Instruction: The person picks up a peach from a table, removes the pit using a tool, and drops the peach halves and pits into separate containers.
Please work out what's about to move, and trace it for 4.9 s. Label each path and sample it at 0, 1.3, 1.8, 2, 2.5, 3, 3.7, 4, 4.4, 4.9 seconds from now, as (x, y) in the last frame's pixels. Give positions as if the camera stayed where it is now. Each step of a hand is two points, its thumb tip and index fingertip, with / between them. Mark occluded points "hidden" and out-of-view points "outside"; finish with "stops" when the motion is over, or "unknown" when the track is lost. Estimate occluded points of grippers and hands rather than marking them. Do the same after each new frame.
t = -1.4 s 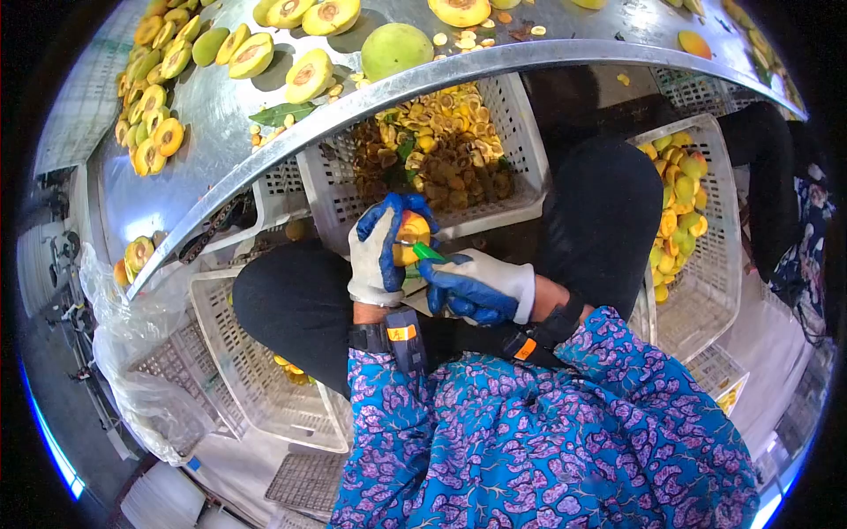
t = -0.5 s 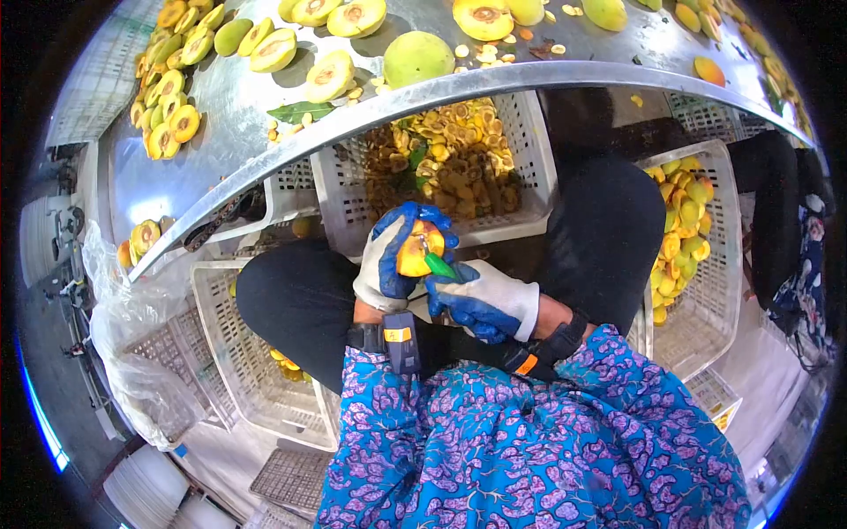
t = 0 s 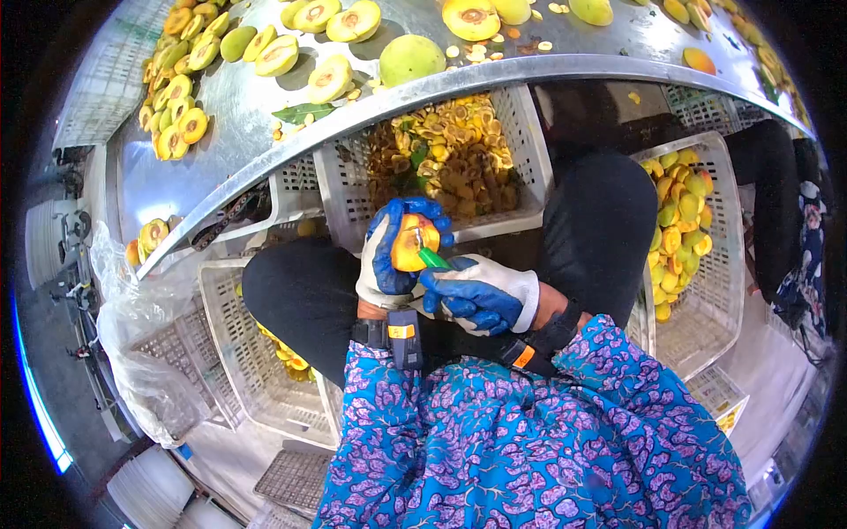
green-handled pitting tool: (430, 258) (421, 230) (447, 222) (445, 233) (442, 236) (455, 207) (429, 241) (421, 257) (423, 258) (447, 199)
orange peach half: (414, 242) (407, 223) (278, 265) hidden hidden hidden hidden hidden hidden hidden
yellow peach half: (330, 78) (330, 78) (330, 78) (330, 78) (350, 71) (348, 210) (404, 222) (406, 236) (405, 238) (416, 215)
left hand: (388, 205)/(423, 205) (376, 199)/(395, 196) (240, 253)/(259, 224) (201, 333)/(202, 332) (350, 83)/(339, 54) (327, 201)/(353, 164) (364, 203)/(398, 189) (370, 206)/(398, 206) (370, 207)/(402, 207) (378, 197)/(410, 181)
right hand: (429, 275)/(434, 294) (432, 244)/(417, 271) (441, 242)/(458, 239) (438, 252)/(454, 248) (446, 257)/(460, 249) (445, 233)/(453, 231) (429, 266)/(439, 254) (423, 281)/(434, 270) (420, 281)/(426, 270) (431, 210)/(426, 225)

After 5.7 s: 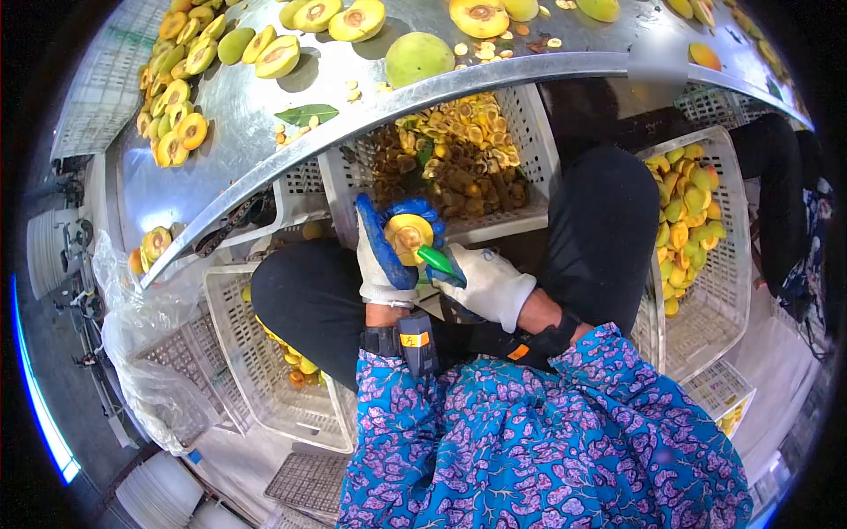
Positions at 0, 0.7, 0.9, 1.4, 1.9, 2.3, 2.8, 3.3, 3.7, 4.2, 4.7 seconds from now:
green-handled pitting tool: (433, 258) (440, 265) (424, 257) (427, 260) (431, 263) (435, 266) (471, 211) (484, 224) (472, 226) (481, 216) (458, 244)
yellow peach half: (408, 238) (420, 241) (417, 245) (419, 240) (422, 235) (424, 232) (350, 193) hidden hidden hidden hidden
yellow-green peach half: (277, 57) (277, 57) (277, 57) (277, 57) (277, 57) (277, 57) (277, 57) (277, 57) (293, 43) (401, 240) (421, 225)
left hand: (358, 205)/(415, 205) (391, 206)/(426, 204) (394, 217)/(421, 220) (438, 218)/(462, 243) (431, 230)/(456, 258) (393, 191)/(422, 216) (372, 170)/(358, 164) (193, 192)/(182, 190) (306, 42)/(273, 42) (357, 215)/(394, 200) (380, 207)/(424, 187)
right hand: (439, 283)/(446, 264) (439, 289)/(442, 283) (419, 272)/(419, 265) (452, 291)/(444, 286) (459, 322)/(442, 326) (456, 269)/(448, 298) (468, 227)/(482, 229) (481, 238)/(497, 239) (471, 244)/(488, 240) (476, 236)/(489, 226) (457, 271)/(471, 259)

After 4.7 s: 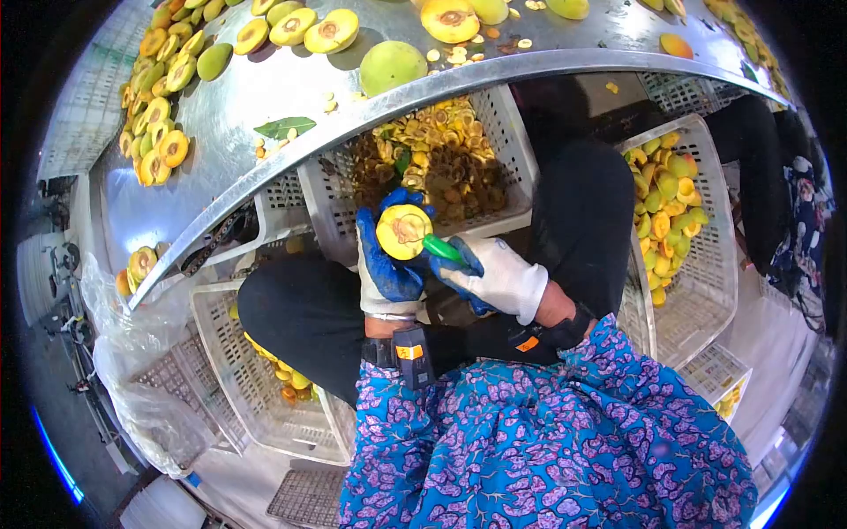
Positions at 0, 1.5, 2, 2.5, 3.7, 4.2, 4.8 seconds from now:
green-handled pitting tool: (439, 247) (423, 258) hidden hidden hidden (429, 276) (431, 254)
yellow-green peach half: (402, 231) (413, 235) hidden hidden hidden (423, 252) (420, 235)
left hand: (360, 215)/(403, 193) (384, 211)/(414, 209) unknown
right hand: (441, 274)/(454, 261) (425, 276)/(434, 273) unknown

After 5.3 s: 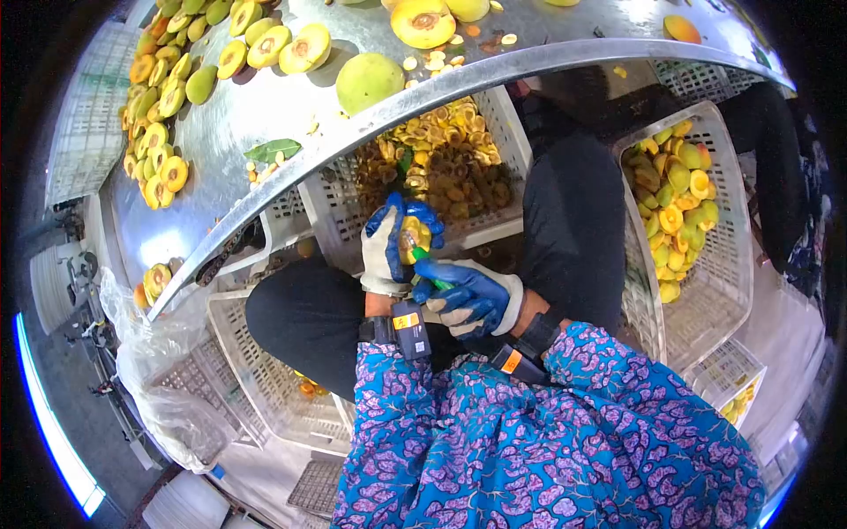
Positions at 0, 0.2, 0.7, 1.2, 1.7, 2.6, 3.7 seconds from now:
green-handled pitting tool: (421, 257) (420, 256) (436, 211) (452, 244) (454, 249) (442, 240) (414, 266)
yellow-green peach half: (414, 238) (415, 238) (404, 215) (212, 351) hidden hidden hidden
yellow peach half: (306, 48) (306, 48) (306, 48) (306, 48) (307, 46) (372, 250) (397, 246)
left hand: (393, 204)/(419, 209) (402, 205)/(419, 208) (374, 185)/(398, 180) (187, 332)/(193, 321) (302, 54)/(263, 59) (326, 240)/(364, 213) (355, 225)/(391, 220)
right hand: (433, 260)/(424, 294) (427, 261)/(426, 296) (445, 228)/(430, 253) (448, 256)/(465, 254) (455, 269)/(472, 267) (435, 273)/(445, 262) (415, 288)/(419, 275)

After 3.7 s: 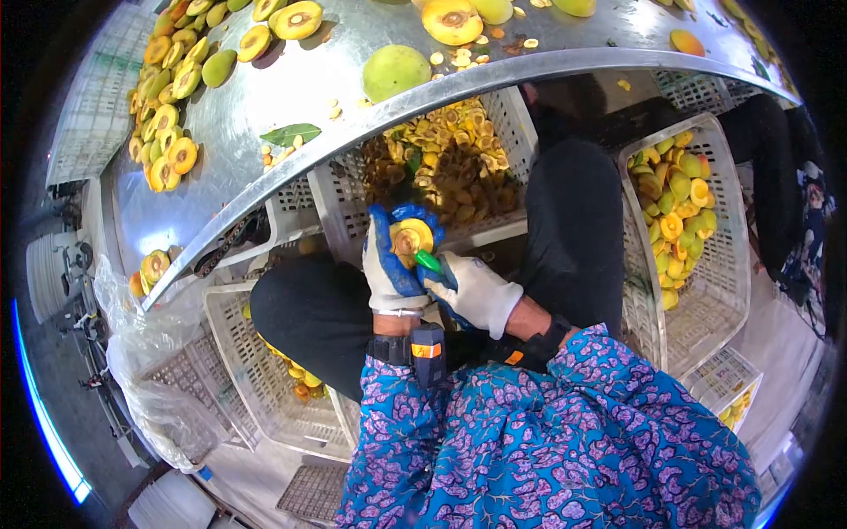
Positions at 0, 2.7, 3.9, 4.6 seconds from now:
yellow peach half: (298, 20) (298, 20) (308, 33) (393, 244)
left hand: (371, 215)/(407, 212) (373, 174)/(359, 176) (323, 51)/(301, 25) (343, 233)/(377, 208)
right hand: (428, 282)/(431, 270) (459, 219)/(468, 229) (446, 284)/(456, 274) (435, 280)/(445, 270)

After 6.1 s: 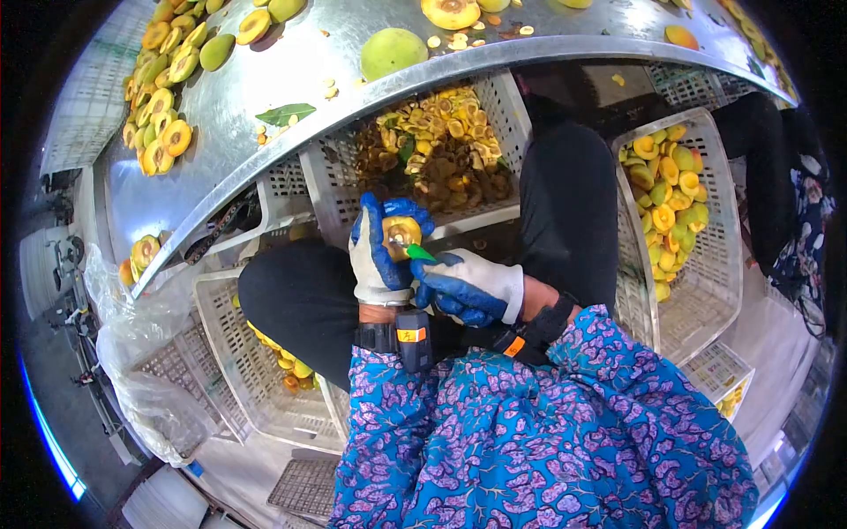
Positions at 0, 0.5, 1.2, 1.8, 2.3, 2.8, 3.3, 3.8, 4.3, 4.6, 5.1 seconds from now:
green-handled pitting tool: (418, 253) (424, 260) (419, 248) (425, 238) (448, 214) (452, 230) (447, 240) (443, 226) (438, 209) (426, 223) (419, 238)
yellow peach half: (401, 238) (407, 242) (409, 231) (414, 218) (350, 200) hidden hidden hidden hidden hidden hidden
large orange-yellow peach half: (450, 9) (450, 9) (450, 9) (450, 9) (450, 9) (450, 9) (459, 8) (392, 194) (385, 204) (397, 206) (397, 221)
left hand: (369, 205)/(402, 204) (387, 206)/(410, 216) (373, 189)/(411, 205) (380, 174)/(406, 202) (306, 171)/(316, 168) (186, 200)/(171, 187) (485, 18)/outside (355, 163)/(392, 149) (347, 189)/(375, 167) (361, 186)/(391, 168) (359, 192)/(387, 187)
right hand: (418, 270)/(422, 292) (420, 272)/(430, 303) (435, 250)/(436, 284) (440, 237)/(445, 268) (436, 225)/(447, 234) (450, 247)/(457, 249) (439, 267)/(450, 257) (438, 253)/(440, 252) (441, 233)/(438, 238) (428, 242)/(433, 251) (422, 254)/(427, 274)

